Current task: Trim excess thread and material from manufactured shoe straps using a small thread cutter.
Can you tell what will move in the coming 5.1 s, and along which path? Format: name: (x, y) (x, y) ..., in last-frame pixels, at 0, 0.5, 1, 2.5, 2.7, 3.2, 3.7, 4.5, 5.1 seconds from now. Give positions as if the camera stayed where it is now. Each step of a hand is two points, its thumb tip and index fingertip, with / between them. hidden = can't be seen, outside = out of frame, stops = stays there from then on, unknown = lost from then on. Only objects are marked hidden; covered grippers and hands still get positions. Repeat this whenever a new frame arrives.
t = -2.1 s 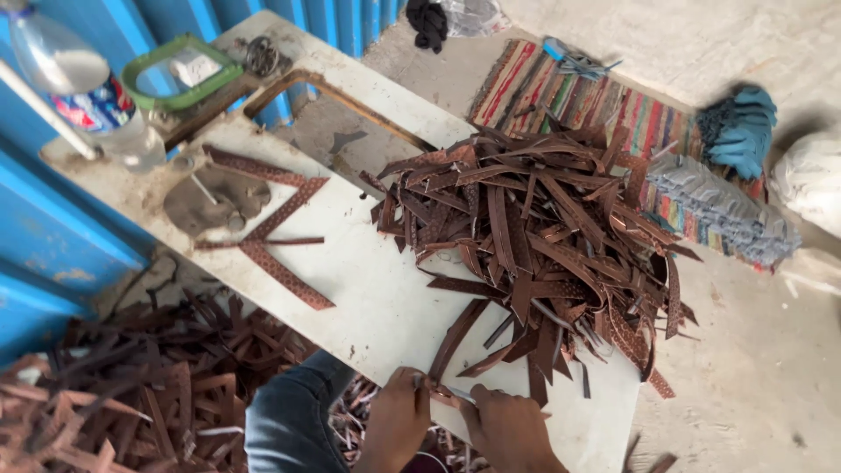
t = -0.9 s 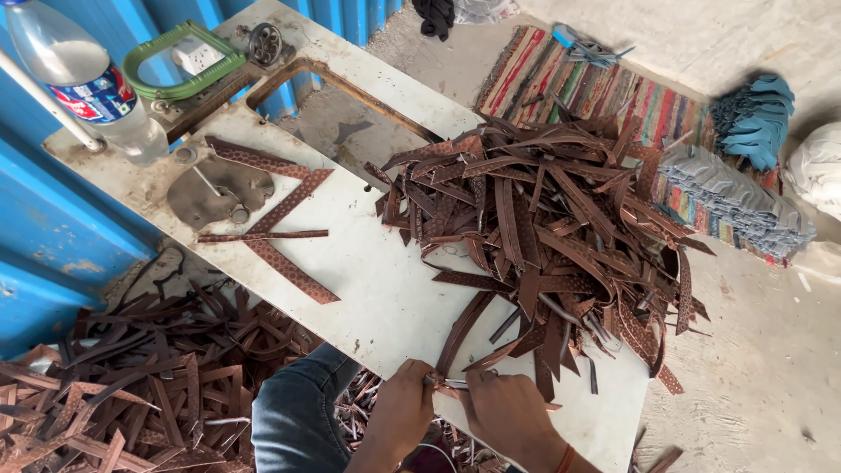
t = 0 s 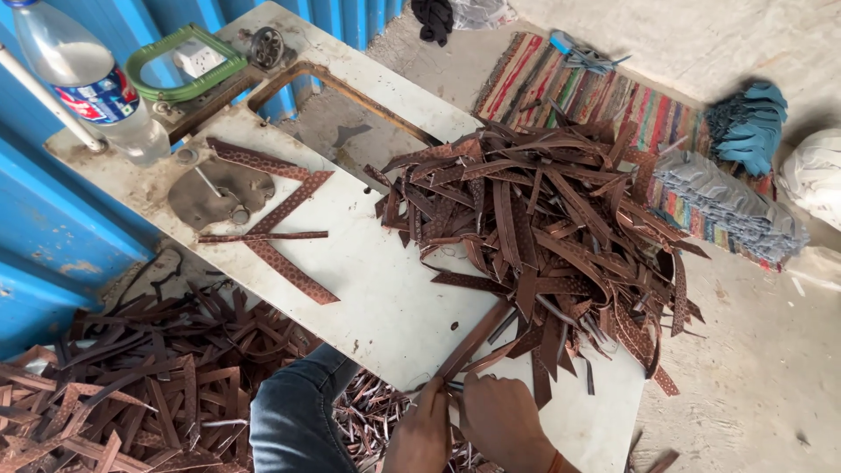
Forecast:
left hand: (439, 412)/(438, 396) (433, 387)/(432, 381) (441, 401)/(436, 385) (427, 381)/(430, 384) (427, 381)/(430, 386) (432, 390)/(430, 384) (439, 387)/(433, 382) (423, 378)/(417, 383) (416, 377)/(413, 383)
right hand: (455, 401)/(479, 397) (458, 398)/(484, 405) (459, 397)/(483, 404) (458, 394)/(475, 393) (458, 396)/(479, 397) (456, 405)/(476, 407) (455, 408)/(475, 409) (452, 402)/(472, 405) (449, 399)/(470, 411)

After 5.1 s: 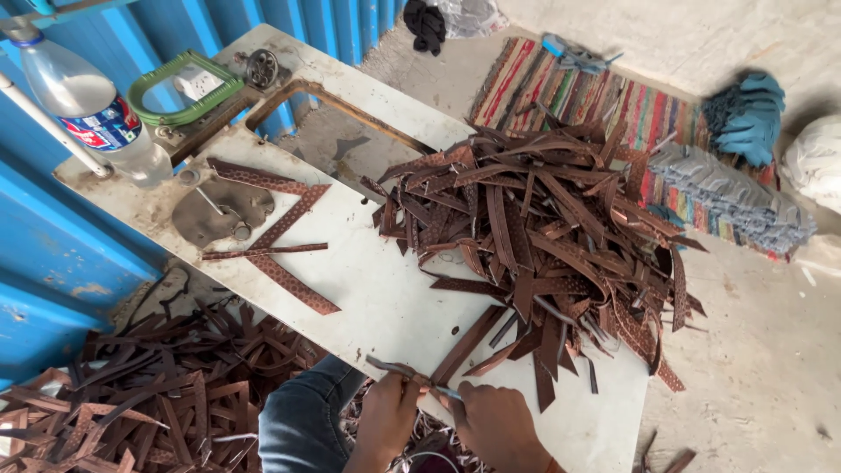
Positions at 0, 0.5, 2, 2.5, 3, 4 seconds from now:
small blue thread cutter: (448, 393) (444, 387) hidden hidden hidden (471, 378)
brown V-shaped shoe strap: hidden hidden hidden (649, 311) (470, 384) (426, 337)
right hand: (449, 399)/(470, 411) (440, 396)/(464, 403) (478, 401)/(479, 380) (651, 321)/(661, 313) (509, 410)/(507, 398) (470, 384)/(459, 357)

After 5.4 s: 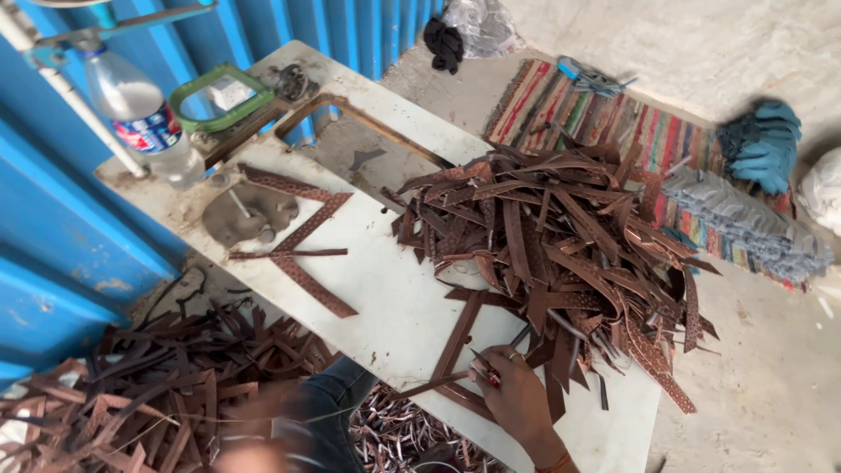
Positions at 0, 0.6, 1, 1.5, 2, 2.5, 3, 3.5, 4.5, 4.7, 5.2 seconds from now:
small blue thread cutter: (486, 369) (502, 392) (493, 425) (481, 412) (478, 408) (480, 408) (480, 406) (481, 411) (482, 410) (480, 409) (477, 403)
brown V-shaped shoe strap: (447, 361) (473, 370) (472, 375) (474, 376) (474, 375) (472, 377) (473, 378) (476, 379) (477, 381) (475, 381) (471, 375)
left hand: (382, 461)/(382, 449) (455, 394)/(454, 387) (450, 392)/(450, 395) (456, 403)/(453, 398) (458, 409)/(453, 401) (452, 399)/(448, 399) (458, 408)/(454, 404) (451, 398)/(447, 397) (456, 401)/(450, 403) (456, 402)/(450, 404) (446, 393)/(445, 393)
right hand: (473, 372)/(482, 363) (481, 390)/(481, 392) (472, 432)/(490, 412) (481, 425)/(496, 420) (478, 416)/(494, 422) (481, 418)/(493, 410) (481, 415)/(495, 409) (475, 417)/(497, 418) (478, 418)/(501, 424) (481, 418)/(497, 412) (474, 410)/(489, 408)

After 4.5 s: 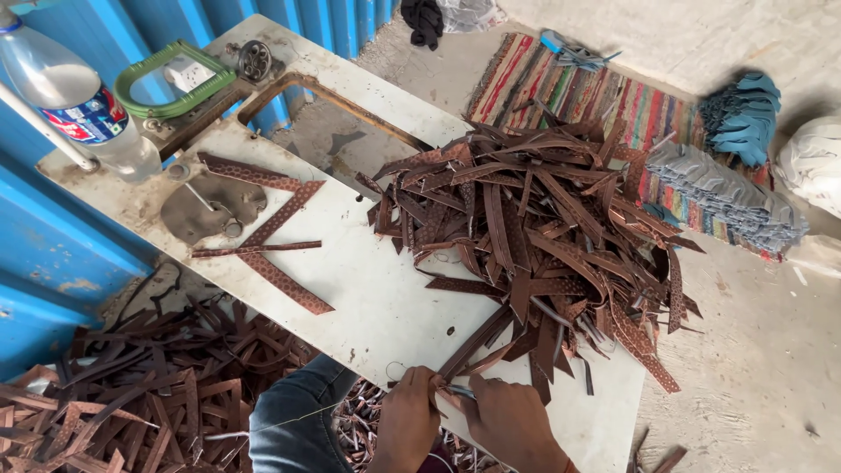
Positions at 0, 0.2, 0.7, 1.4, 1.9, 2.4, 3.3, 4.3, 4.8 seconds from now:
small blue thread cutter: (461, 390) (459, 389) (457, 384) (456, 385) (456, 384) (450, 376) (446, 383) (443, 372) hidden
brown V-shaped shoe strap: (456, 361) (454, 361) (450, 356) (452, 357) (449, 352) (450, 352) (447, 351) (440, 345) (437, 364)
left hand: (436, 382)/(430, 385) (436, 384)/(430, 386) (425, 376)/(424, 375) (423, 374)/(422, 376) (420, 367)/(422, 375) (424, 366)/(423, 372) (415, 364)/(414, 367) (395, 359)/(405, 367) unknown
right hand: (457, 398)/(481, 402) (461, 399)/(477, 391) (453, 390)/(469, 388) (454, 394)/(476, 395) (455, 394)/(473, 381) (441, 383)/(464, 381) (446, 394)/(454, 374) (442, 382)/(453, 368) unknown

